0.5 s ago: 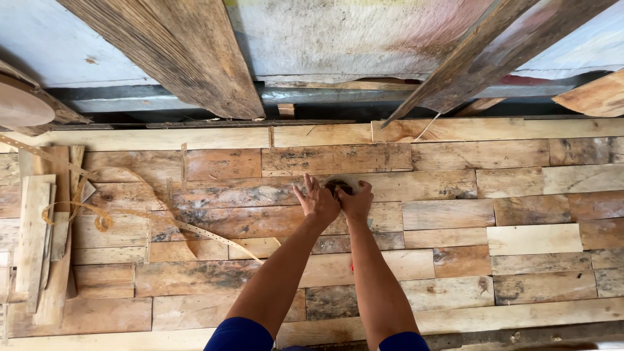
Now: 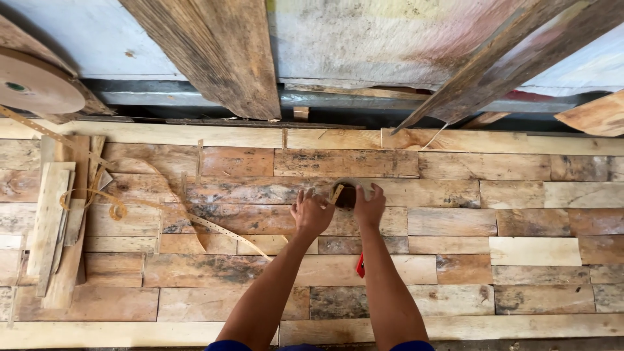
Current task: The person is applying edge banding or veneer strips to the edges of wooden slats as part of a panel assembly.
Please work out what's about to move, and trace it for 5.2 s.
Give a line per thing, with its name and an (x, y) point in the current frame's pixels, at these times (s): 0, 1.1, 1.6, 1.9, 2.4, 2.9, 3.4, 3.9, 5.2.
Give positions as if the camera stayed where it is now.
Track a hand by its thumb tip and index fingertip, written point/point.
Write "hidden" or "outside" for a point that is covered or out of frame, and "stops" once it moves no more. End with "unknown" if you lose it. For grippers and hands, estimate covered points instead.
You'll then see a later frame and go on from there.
short piece of perforated veneer tape: (337, 193) (299, 186) (291, 170) (287, 167) (284, 156) (277, 155) (278, 157) stops
left hand: (332, 206)/(328, 206) (275, 209)/(270, 199) (266, 176)/(268, 152) (268, 172)/(271, 147) (266, 173)/(273, 149) (269, 169)/(273, 150) (271, 167)/(272, 150) (268, 168)/(272, 150) (272, 170)/(280, 152)
right hand: (359, 185)/(372, 184) (305, 187)/(305, 189) (298, 171)/(299, 173) (294, 168)/(295, 170) (289, 160)/(291, 161) (283, 158)/(284, 158) (285, 157)/(292, 153) stops

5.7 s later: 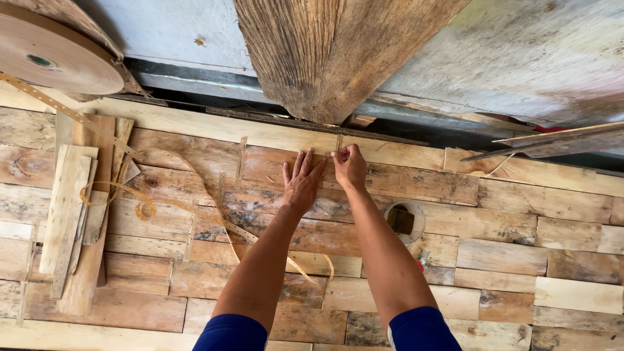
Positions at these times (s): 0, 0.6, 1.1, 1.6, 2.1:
right hand: (332, 152)/(342, 154) (325, 153)/(342, 156) (324, 156)/(341, 155) (323, 163)/(341, 155) (323, 167)/(341, 154)

